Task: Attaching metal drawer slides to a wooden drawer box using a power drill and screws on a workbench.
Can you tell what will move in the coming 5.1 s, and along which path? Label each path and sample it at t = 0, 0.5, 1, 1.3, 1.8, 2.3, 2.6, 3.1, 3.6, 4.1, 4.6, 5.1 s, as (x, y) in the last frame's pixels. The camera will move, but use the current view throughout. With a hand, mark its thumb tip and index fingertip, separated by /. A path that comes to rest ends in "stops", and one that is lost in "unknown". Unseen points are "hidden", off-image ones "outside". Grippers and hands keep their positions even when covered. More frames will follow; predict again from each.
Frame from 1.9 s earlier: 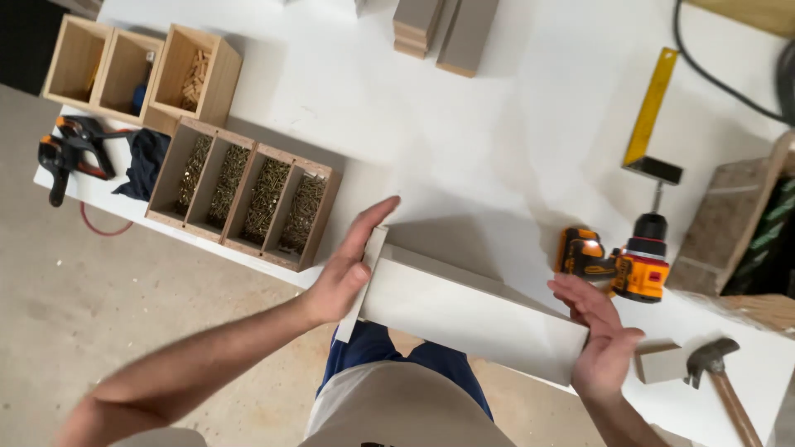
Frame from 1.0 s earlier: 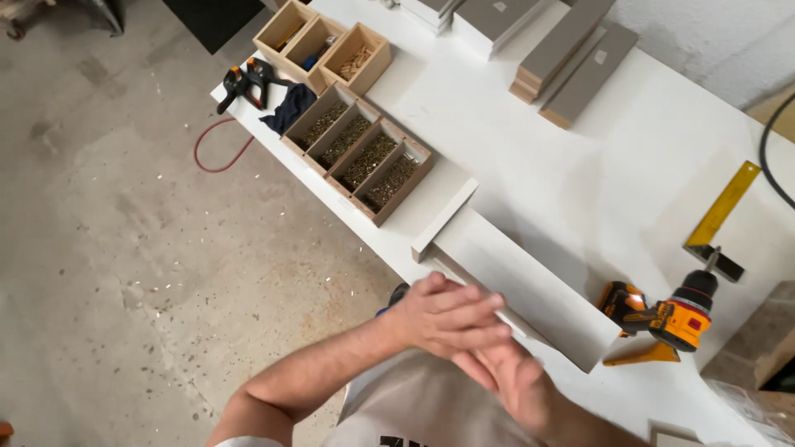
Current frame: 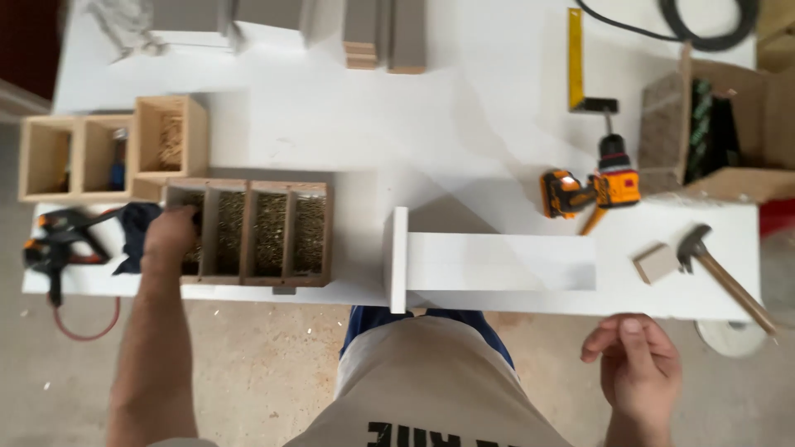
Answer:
orange and black cordless drill: (600, 184) (600, 184) (600, 184) (604, 180) (574, 183) (587, 177) (589, 184) stops
black metal drawer slide: hidden hidden hidden hidden (724, 137) (724, 137) (724, 137) (724, 137) (724, 137) (724, 137) (733, 147) (702, 147)
right hand: (628, 320)/(606, 323) (620, 329)/(597, 334) (621, 260)/(617, 252) (572, 197)/(590, 188) (560, 196)/(569, 192) (569, 197)/(582, 177) (670, 193)/(665, 186) (690, 215)/(699, 192) (719, 180)/(732, 178) (730, 207)/(792, 179) (737, 212)/(779, 176) (722, 217)/(762, 199)

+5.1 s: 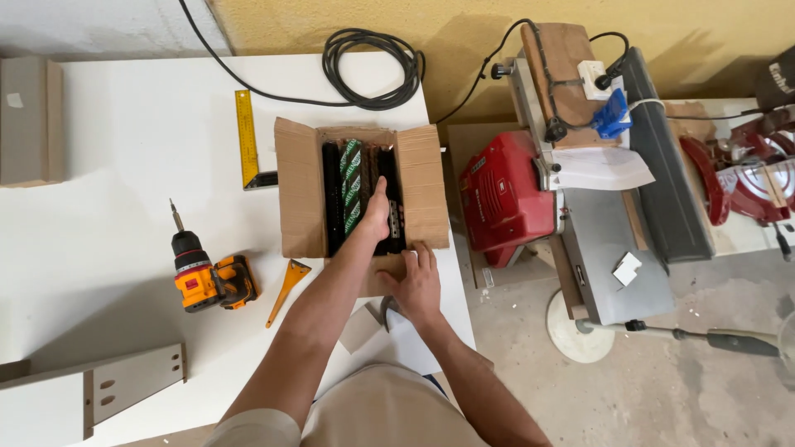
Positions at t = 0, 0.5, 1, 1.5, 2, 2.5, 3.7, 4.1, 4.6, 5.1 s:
black metal drawer slide: (390, 201) (392, 195) (429, 181) (422, 229) hidden hidden hidden hidden (400, 272) (400, 272)
black metal drawer slide (outer channel): (332, 196) (332, 196) (332, 196) (332, 196) (332, 196) (332, 196) (326, 187) (354, 181) (309, 283) (291, 300)
left hand: (384, 175)/(390, 188) (366, 185)/(398, 191) (392, 187)/(423, 177) (339, 210)/(329, 204) (353, 219)/(347, 221) (348, 260)/(347, 253) (289, 353)/(280, 331) (279, 331)/(274, 312) (315, 261)/(327, 248) (288, 271)/(300, 263)
right hand: (381, 275)/(404, 252) (419, 255)/(415, 245) (417, 259)/(440, 245) (413, 245)/(425, 244) (418, 239)/(420, 233) (366, 233)/(359, 226) (334, 213)/(332, 216) (354, 196)/(353, 194) (312, 304)/(312, 300) (302, 329)/(302, 320)

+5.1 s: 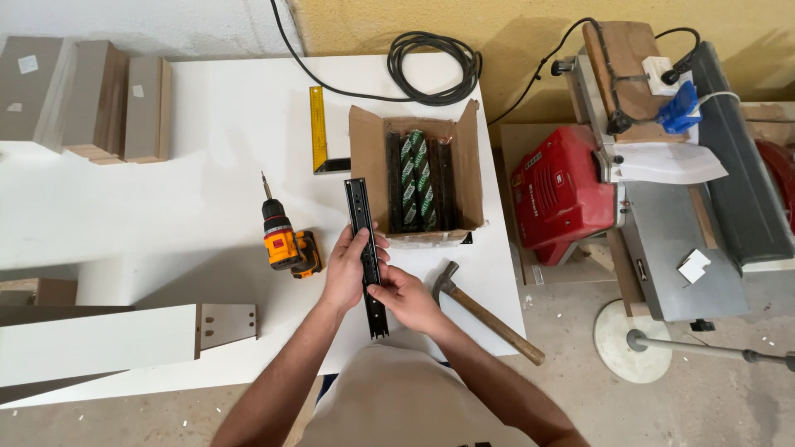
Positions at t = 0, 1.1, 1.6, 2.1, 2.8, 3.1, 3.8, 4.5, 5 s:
black metal drawer slide (outer channel): (366, 257) (370, 249) (376, 262) (387, 242) (390, 260) (389, 266) (371, 273) (362, 275) (360, 277)
thin black inner slide rail: hidden hidden hidden hidden (420, 242) (412, 246) (394, 251) (375, 257) (367, 259)
left hand: (365, 231)/(375, 225) (376, 228)/(386, 226) (386, 244)/(397, 248) (391, 251)/(386, 265) (405, 272)/(396, 247) (404, 273)/(392, 252) (393, 275)/(382, 259) (387, 268)/(381, 262) (383, 268)/(380, 267)
right hand: (373, 286)/(373, 278) (418, 233)/(417, 220) (399, 218)/(405, 193) (404, 235)/(408, 220) (430, 236)/(428, 224) (436, 232)/(433, 223) (420, 232)/(418, 228) (399, 240)/(398, 239) (395, 238)/(390, 241)

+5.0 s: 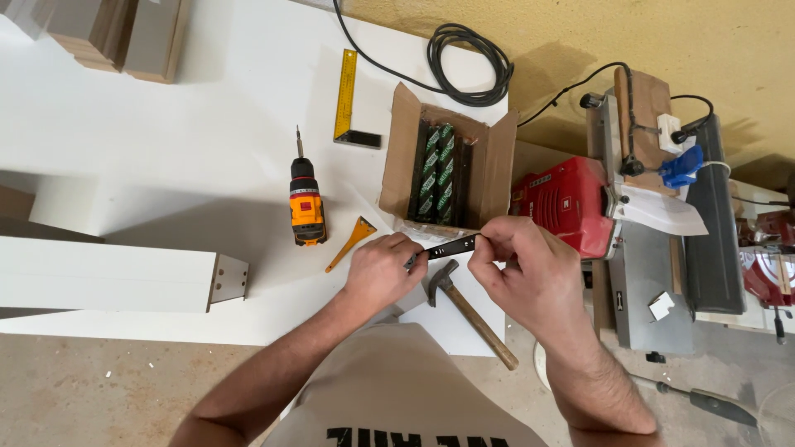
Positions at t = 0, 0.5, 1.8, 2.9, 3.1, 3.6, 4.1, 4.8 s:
black metal drawer slide (outer channel): (412, 261) (410, 260) (531, 260) (478, 206) (481, 203) (488, 212) (488, 212) hidden
thin black inner slide rail: (452, 247) (474, 239) (595, 338) (590, 352) (584, 355) (559, 303) (472, 310) (185, 283)
left hand: (419, 255)/(417, 254) (410, 272)/(406, 248) (547, 276)/(548, 253) (485, 199)/(484, 178) (487, 196)/(492, 183) (496, 298)/(488, 307) (327, 394)/(318, 420) (132, 437)/(143, 445)
right hand: (484, 233)/(485, 235) (527, 221)/(531, 221) (631, 412)/(641, 408) (652, 398)/(652, 392) (647, 399)/(644, 393) (629, 336)/(628, 327) (531, 261)/(537, 251) (39, 252)/(35, 242)

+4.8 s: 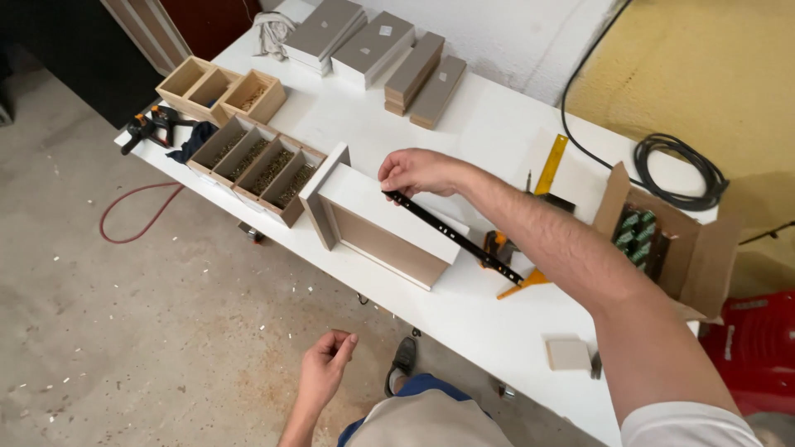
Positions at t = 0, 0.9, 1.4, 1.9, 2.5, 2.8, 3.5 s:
thin black inner slide rail: (452, 236) (393, 173) (393, 173) (393, 173) (406, 192) (398, 193) (392, 207)
left hand: (354, 337)/(355, 349) (340, 185)/(354, 150) (332, 233)/(367, 224) (330, 186)/(321, 149) (333, 190)/(328, 141) (327, 182)/(323, 137) (285, 136)/(283, 135)
right hand: (384, 186)/(382, 181) (312, 200)/(318, 209) (386, 257)/(424, 209) (499, 271)/(497, 261) (433, 256)/(439, 241) (425, 253)/(435, 235) (444, 244)/(446, 241)

